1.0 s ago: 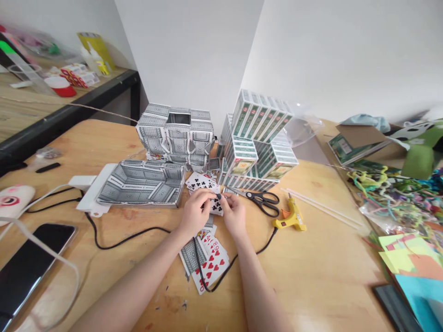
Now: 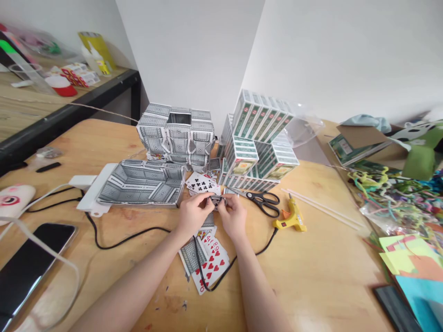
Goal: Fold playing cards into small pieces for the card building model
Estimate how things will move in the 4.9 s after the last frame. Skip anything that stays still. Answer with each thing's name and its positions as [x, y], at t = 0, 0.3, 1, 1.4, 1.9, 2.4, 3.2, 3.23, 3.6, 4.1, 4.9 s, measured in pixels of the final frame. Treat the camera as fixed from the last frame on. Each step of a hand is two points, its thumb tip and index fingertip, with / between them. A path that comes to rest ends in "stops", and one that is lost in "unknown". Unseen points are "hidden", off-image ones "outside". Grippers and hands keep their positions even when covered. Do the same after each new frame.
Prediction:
right hand: [221, 202]/[221, 200] [223, 201]/[222, 200] [226, 197]/[221, 197] [221, 198]/[218, 195] [222, 199]/[223, 199] [226, 199]/[224, 200] [225, 197]/[227, 194] [224, 198]/[227, 193] [226, 197]/[225, 195] [226, 197]/[222, 200] [225, 200]/[220, 199]

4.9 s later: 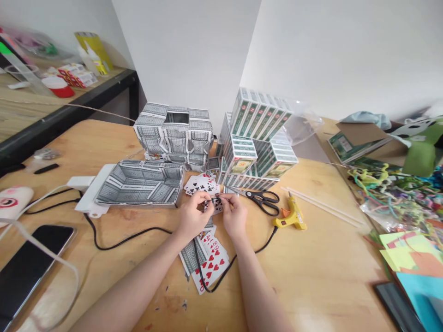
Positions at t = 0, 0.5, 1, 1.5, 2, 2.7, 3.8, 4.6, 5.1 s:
folded playing card with grey patterned back: [216, 203] [217, 203] [216, 204] [219, 202] [221, 207] [223, 195] [219, 197] stops
playing card with grey patterned back: [206, 223] [206, 223] [206, 223] [206, 223] [211, 223] [211, 232] stops
left hand: [210, 204]/[210, 199] [207, 206]/[209, 205] [210, 198]/[215, 192] [209, 196]/[210, 196] [217, 202]/[222, 201] [216, 205]/[213, 200] [214, 209]/[216, 210] [215, 210]/[216, 210] [217, 208]/[219, 207]
right hand: [224, 199]/[220, 198] [225, 199]/[220, 198] [224, 196]/[224, 193] [231, 194]/[226, 196] [232, 194]/[227, 194] [232, 194]/[235, 196] [224, 199]/[221, 184] stops

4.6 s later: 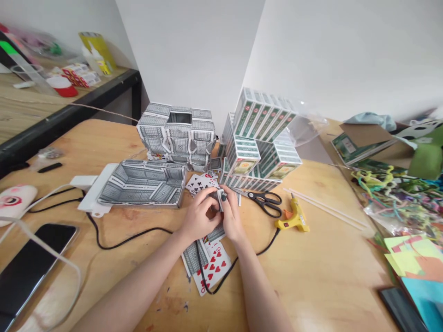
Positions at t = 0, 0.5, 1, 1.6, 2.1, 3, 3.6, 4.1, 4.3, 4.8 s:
left hand: [217, 210]/[217, 211] [219, 209]/[220, 208] [218, 209]/[222, 210] [219, 211]/[222, 213] [211, 193]/[214, 195] [218, 202]/[215, 186] [214, 205]/[217, 187] stops

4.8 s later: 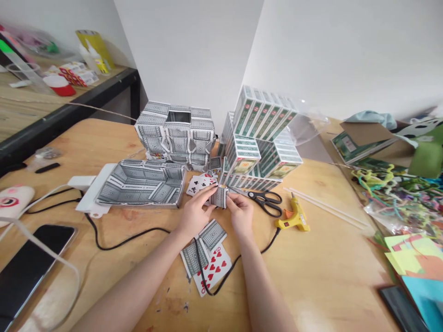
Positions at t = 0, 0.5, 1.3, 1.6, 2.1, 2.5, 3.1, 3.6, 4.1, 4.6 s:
folded playing card with grey patterned back: [219, 197] [215, 193] [216, 196] [221, 201] [219, 203] [219, 207] [228, 198] [225, 196] hidden hidden
black clubs playing card: hidden hidden hidden hidden hidden hidden [215, 199] [219, 199] [223, 199] [231, 194]
left hand: [213, 205]/[219, 188] [210, 202]/[214, 186] [212, 204]/[215, 190] [217, 209]/[224, 193] [215, 203]/[215, 198] [213, 202]/[211, 206] [215, 209]/[219, 191] [212, 201]/[217, 193] [217, 207]/[224, 200] [213, 201]/[213, 189]
right hand: [227, 197]/[224, 195] [221, 201]/[221, 191] [222, 202]/[221, 196] [225, 199]/[229, 202] [227, 196]/[226, 203] [224, 197]/[225, 209] [236, 194]/[238, 190] [236, 195]/[234, 190] [230, 194]/[226, 195] [240, 196]/[243, 190]

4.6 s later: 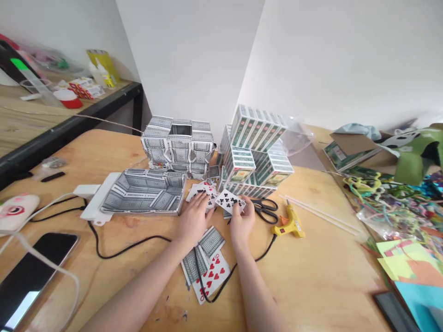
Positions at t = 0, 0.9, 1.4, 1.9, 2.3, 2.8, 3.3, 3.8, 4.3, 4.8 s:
black clubs playing card: [201, 192] [221, 203] [216, 204] stops
black clubs playing card: [229, 201] [224, 203] [218, 204] stops
left hand: [213, 209]/[212, 197] [217, 215]/[226, 215] [209, 199]/[209, 205] [210, 202]/[213, 198] stops
right hand: [238, 203]/[241, 197] [233, 202]/[232, 194] [226, 203]/[225, 201] [226, 202]/[223, 204] [227, 202]/[224, 207] [225, 202]/[224, 207] stops

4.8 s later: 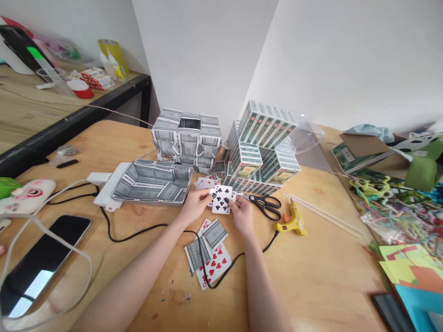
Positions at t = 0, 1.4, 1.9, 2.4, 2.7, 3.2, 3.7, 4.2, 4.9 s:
left hand: [215, 197]/[219, 193] [221, 200]/[220, 197] [220, 201]/[216, 201] [217, 197]/[216, 201] [213, 195]/[212, 202] [211, 194]/[208, 203] [211, 193]/[205, 205] [215, 196]/[215, 197] [214, 197]/[212, 198]
right hand: [228, 200]/[227, 200] [229, 201]/[232, 206] [228, 202]/[234, 209] [227, 202]/[229, 205] [222, 205]/[224, 204] [218, 208]/[219, 207] [220, 207]/[220, 204] [226, 201]/[226, 198] [223, 204]/[224, 203]

